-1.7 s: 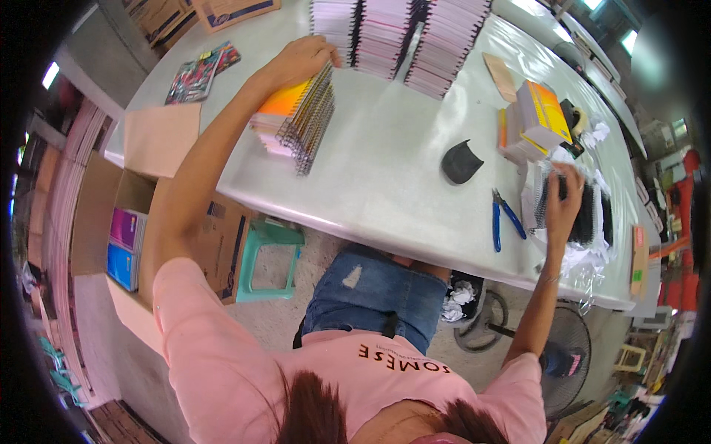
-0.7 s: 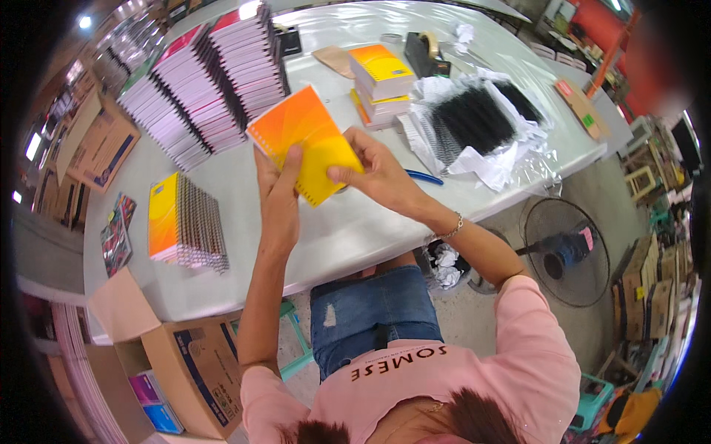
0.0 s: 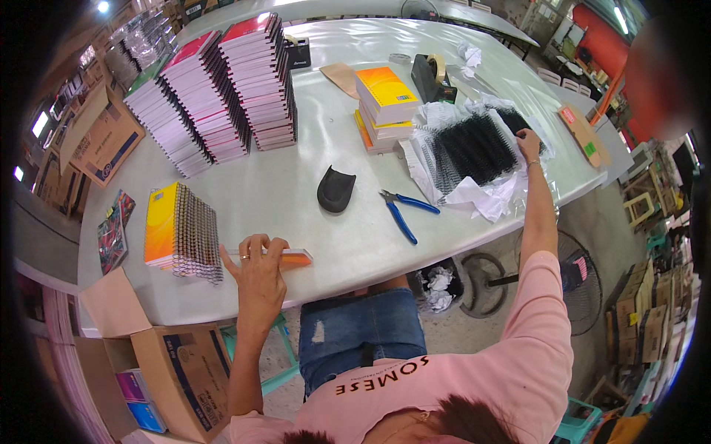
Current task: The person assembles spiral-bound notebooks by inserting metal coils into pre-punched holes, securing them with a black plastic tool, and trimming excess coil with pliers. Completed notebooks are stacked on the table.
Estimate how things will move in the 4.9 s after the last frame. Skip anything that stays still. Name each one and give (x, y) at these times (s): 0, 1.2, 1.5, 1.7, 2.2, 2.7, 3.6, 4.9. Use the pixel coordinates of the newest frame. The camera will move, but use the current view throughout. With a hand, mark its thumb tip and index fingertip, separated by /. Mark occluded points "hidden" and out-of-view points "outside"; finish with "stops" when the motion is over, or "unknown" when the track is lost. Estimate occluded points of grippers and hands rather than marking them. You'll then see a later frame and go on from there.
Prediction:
black spiral coil: hidden (409, 170) (384, 220) (382, 227) (357, 228) (341, 232) stops
left hand: (272, 266)/(282, 249) (314, 248)/(292, 241) (312, 250)/(290, 241) (311, 250)/(290, 242) (312, 252)/(295, 240) stops
right hand: (514, 138)/(516, 131) (409, 159)/(393, 146) (372, 182)/(353, 185) (362, 203)/(344, 200) (338, 233)/(329, 222) (326, 240)/(318, 228) (321, 244)/(314, 232) (322, 238)/(315, 227)

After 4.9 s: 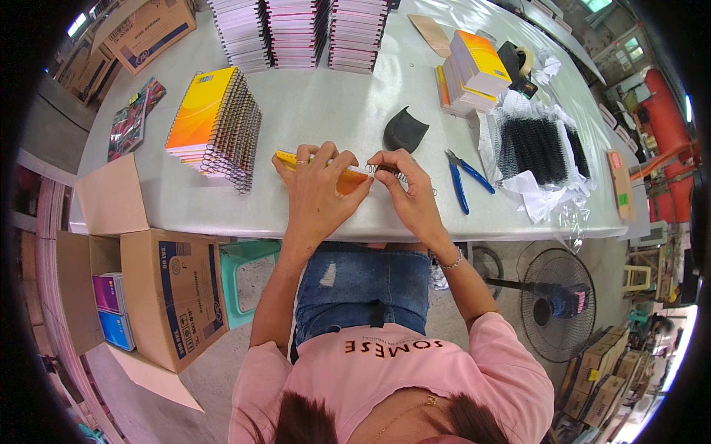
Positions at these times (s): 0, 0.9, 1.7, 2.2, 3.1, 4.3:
left hand: (365, 184)/(350, 170) (364, 183)/(349, 167) (352, 171)/(344, 160) (354, 169)/(344, 161) (355, 169)/(344, 162) (346, 171)/(313, 153)
right hand: (378, 175)/(374, 162) (378, 175)/(375, 169) (363, 171)/(366, 155) stops

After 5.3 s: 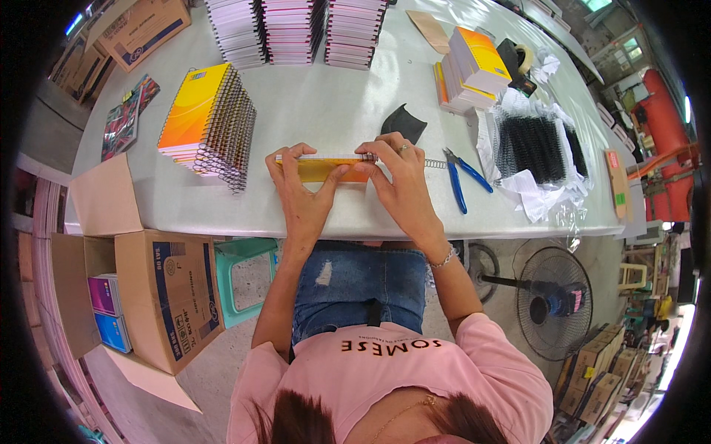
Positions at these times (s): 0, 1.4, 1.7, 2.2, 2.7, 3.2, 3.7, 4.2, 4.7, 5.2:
yellow-orange notebook: (323, 170) (324, 171) (328, 171) (338, 180) (342, 181) (342, 177) (343, 182) (343, 183) (345, 183) (362, 171)
black spiral coil: (404, 161) (397, 168) (398, 161) (411, 197) (403, 202) (385, 188) (386, 191) (368, 187) (356, 179) (370, 159)
curved black plastic tool: (403, 123) (403, 123) (397, 127) (412, 159) (397, 181) (391, 153) (387, 182) (364, 159) (353, 155) (393, 124)
left hand: (344, 168)/(307, 151) (341, 170)/(308, 153) (340, 172)/(310, 155) (356, 187)/(320, 154) (357, 190)/(314, 144) (361, 190)/(311, 136) (358, 191)/(312, 135) (357, 193)/(317, 137) (360, 195)/(322, 139) (340, 165)/(328, 149)
right hand: (364, 164)/(365, 153) (366, 164)/(359, 151) (386, 148)/(386, 127) (439, 176)/(405, 159) (406, 198)/(396, 180) (398, 186)/(399, 168) (414, 200)/(397, 185) (380, 189)/(378, 170) (368, 172)/(366, 157) (448, 178)/(463, 155)

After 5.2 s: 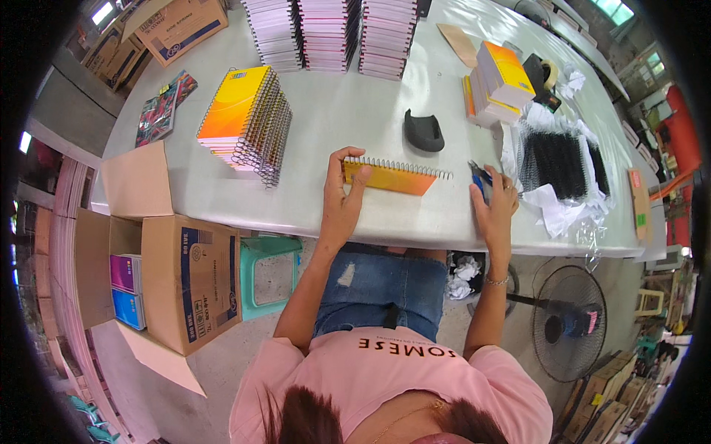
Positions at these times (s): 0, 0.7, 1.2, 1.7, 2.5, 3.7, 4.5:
yellow-orange notebook: (390, 178) (394, 177) (395, 175) (233, 68) (229, 103) stops
black spiral coil: (398, 166) (393, 165) (394, 164) (206, 51) (208, 100) stops
blue-handled pliers: (483, 184) (386, 213) (391, 233) (484, 170) (484, 172) (485, 159) (487, 179)
left hand: (369, 169)/(358, 154) (358, 182)/(360, 170) (360, 188)/(362, 169) (186, 84)/(184, 83) (195, 121)/(192, 127) (240, 175)/(233, 171) (262, 173)/(261, 167)
right hand: (471, 189)/(487, 167) (369, 225)/(375, 196) (388, 216)/(374, 204) (474, 167)/(474, 156) (471, 172)/(472, 161) (474, 155)/(473, 146) (409, 223)/(414, 210)

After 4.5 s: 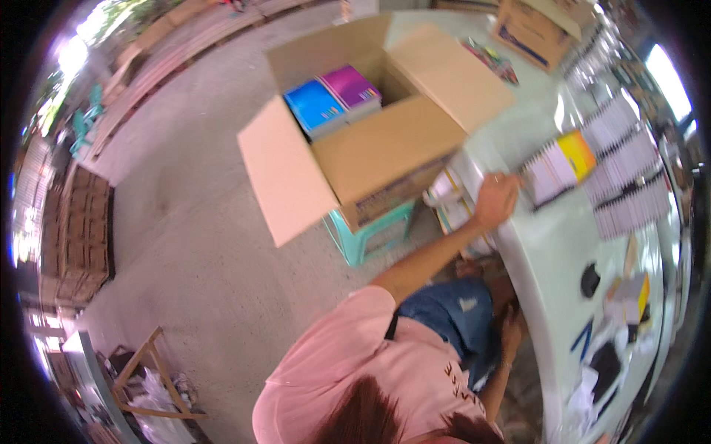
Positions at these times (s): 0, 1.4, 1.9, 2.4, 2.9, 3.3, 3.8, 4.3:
left hand: (513, 189)/(517, 186) (494, 191)/(496, 190) (486, 180)/(488, 177) (623, 138)/(632, 126) (628, 161)/(636, 151) (620, 162)/(631, 151) (612, 155)/(626, 142) (616, 148)/(632, 133)
right hand: (509, 311)/(516, 306) (518, 307)/(504, 284) (532, 276)/(510, 264) (526, 271)/(504, 261) (532, 267)/(508, 254) (530, 267)/(507, 254) (528, 261)/(506, 249) (531, 260)/(512, 246)

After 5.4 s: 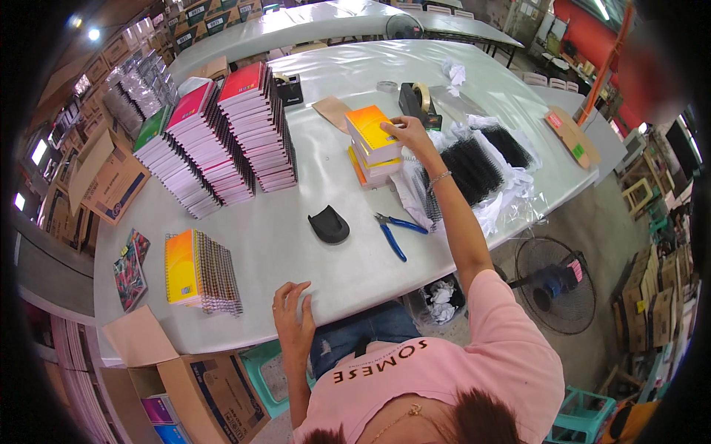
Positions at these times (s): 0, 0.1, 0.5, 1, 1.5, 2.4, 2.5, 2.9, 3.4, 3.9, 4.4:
yellow-orange notebook: (372, 127) (371, 128) (372, 127) (377, 116) (335, 231) (305, 273) stops
black spiral coil: hidden hidden hidden hidden hidden hidden hidden (387, 206) (356, 254) (366, 250) (369, 250)
left hand: (307, 300)/(306, 286) (316, 294)/(315, 280) (356, 269)/(359, 256) (354, 232)/(344, 208) (320, 241)/(319, 231) (343, 269)/(313, 266) (342, 268)/(312, 266) (338, 267)/(316, 266) (338, 266)/(325, 259) stops
right hand: (380, 124)/(385, 123) (380, 124)/(384, 124) (382, 122)/(386, 122) (391, 115)/(393, 111) (438, 152)/(438, 150) (503, 135)/(500, 133) (502, 129)/(500, 126) (384, 209)/(375, 201) (344, 257)/(336, 248) (345, 257)/(339, 247) (346, 258)/(340, 252)

